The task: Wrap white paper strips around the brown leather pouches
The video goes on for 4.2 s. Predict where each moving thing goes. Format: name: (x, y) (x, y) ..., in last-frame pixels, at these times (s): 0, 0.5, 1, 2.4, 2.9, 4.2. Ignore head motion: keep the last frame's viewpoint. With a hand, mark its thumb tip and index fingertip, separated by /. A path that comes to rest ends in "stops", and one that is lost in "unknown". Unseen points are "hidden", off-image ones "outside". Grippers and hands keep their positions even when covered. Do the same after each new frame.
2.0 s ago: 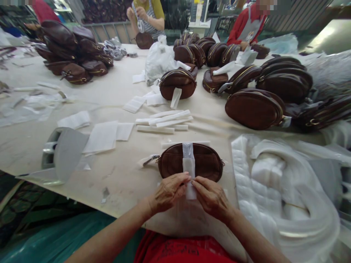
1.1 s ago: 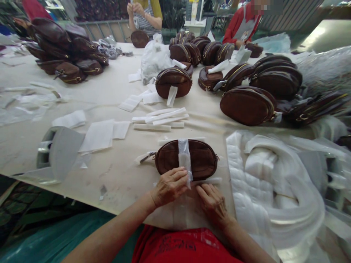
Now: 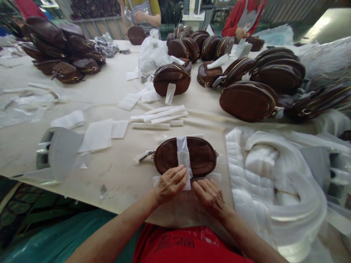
wide white wrapping strip: (184, 162) (184, 164) (187, 185) (184, 186) (184, 180) (183, 152)
left hand: (183, 181)/(189, 175) (184, 181)/(189, 176) (183, 181)/(189, 175) (184, 182)/(189, 176) (185, 181)/(189, 176) (183, 168)/(187, 158)
right hand: (197, 188)/(192, 189) (191, 194)/(183, 196) (201, 206)/(191, 209) (193, 226)/(185, 220) (197, 211)/(188, 214) (182, 145)/(185, 151)

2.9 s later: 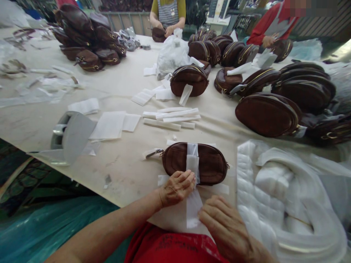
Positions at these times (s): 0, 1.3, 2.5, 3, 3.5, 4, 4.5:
wide white wrapping strip: (192, 186) (192, 156) hidden hidden (194, 162) stops
left hand: (191, 187)/(196, 182) (191, 173)/(196, 163) unknown
right hand: (208, 224)/(195, 224) (193, 149)/(195, 156) outside outside (262, 203)/(262, 206) (193, 149)/(194, 153) (193, 148)/(195, 142)

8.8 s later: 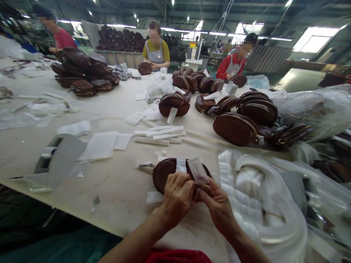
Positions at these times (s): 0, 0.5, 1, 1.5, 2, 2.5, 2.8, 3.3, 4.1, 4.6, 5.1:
hang tags with string loop: (198, 174) (197, 183) (204, 183) (213, 182) (218, 183) (218, 184) (218, 185) (196, 180) (169, 192) (154, 200) (170, 183)
left hand: (194, 185)/(196, 186) (194, 185)/(194, 189) (187, 178)/(187, 185) (189, 179)/(186, 183) (187, 177)/(182, 181) (185, 171)/(182, 177) (187, 169)/(185, 175) (197, 181)/(194, 187) (153, 188)/(156, 202) (140, 182)/(146, 196) (149, 175)/(153, 171)
right hand: (196, 190)/(195, 179) (198, 199)/(194, 183) (207, 185)/(205, 186) (212, 184)/(211, 188) (218, 185)/(217, 184) (218, 186)/(216, 184) (217, 187)/(215, 189) (204, 191)/(199, 175) (151, 206)/(146, 195) (145, 192)/(146, 194) (159, 162)/(165, 166)

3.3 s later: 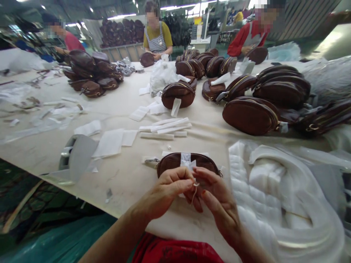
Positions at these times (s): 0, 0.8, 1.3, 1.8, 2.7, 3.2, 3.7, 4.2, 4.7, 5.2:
brown oval leather pouch: (188, 167) (188, 167) (188, 167) (180, 176) (177, 175) (170, 176) stops
hang tags with string loop: (195, 179) (168, 191) (153, 197) (171, 180) (174, 164) (174, 163) (172, 162) (169, 164) (167, 165) (155, 166)
left hand: (194, 181)/(191, 187) (150, 186)/(156, 199) (138, 179)/(147, 192) (154, 169)/(157, 166) (156, 166)/(159, 161) (155, 168)/(156, 167) (151, 173)/(150, 174) (144, 174)/(142, 176) unknown
right hand: (205, 191)/(199, 173) (150, 203)/(147, 191) (145, 188)/(148, 190) (159, 158)/(166, 162) (159, 158)/(161, 162) (157, 160)/(158, 165) (157, 160)/(157, 163) (154, 164)/(154, 168) (154, 161)/(154, 163) (150, 160)/(152, 163)

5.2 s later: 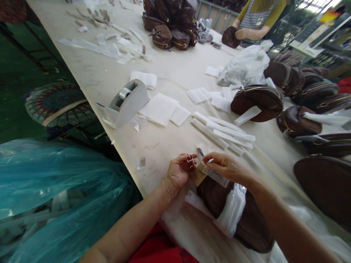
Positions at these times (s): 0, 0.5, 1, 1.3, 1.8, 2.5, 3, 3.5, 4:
hang tags with string loop: (210, 174) (209, 181) (210, 180) (211, 179) (211, 177) (202, 180) (205, 183) (207, 178) (196, 172)
left hand: (189, 158)/(187, 158) (191, 164)/(189, 164) (192, 171)/(190, 171) (194, 172)/(192, 173) (200, 176)/(199, 177) (197, 174)/(191, 175) (198, 172)/(195, 174) (190, 171)/(194, 169) (199, 180)/(197, 158)
right hand: (207, 164)/(203, 165) (211, 171)/(205, 171) (221, 192)/(208, 174) (218, 195)/(211, 175) (224, 176)/(218, 167) (198, 204)/(189, 198) (217, 188)/(204, 174) (211, 183)/(204, 178) (199, 174)/(196, 177)

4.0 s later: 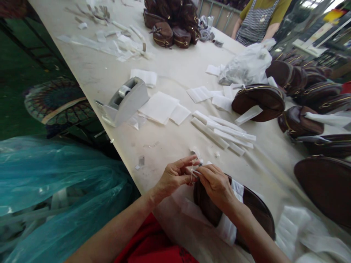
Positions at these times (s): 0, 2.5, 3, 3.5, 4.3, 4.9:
brown oval leather pouch: (326, 192) (326, 192) (330, 186) (278, 188) (232, 210) (231, 207)
right hand: (198, 173)/(196, 176) outside outside outside outside/(304, 261) (306, 247)/(289, 233)

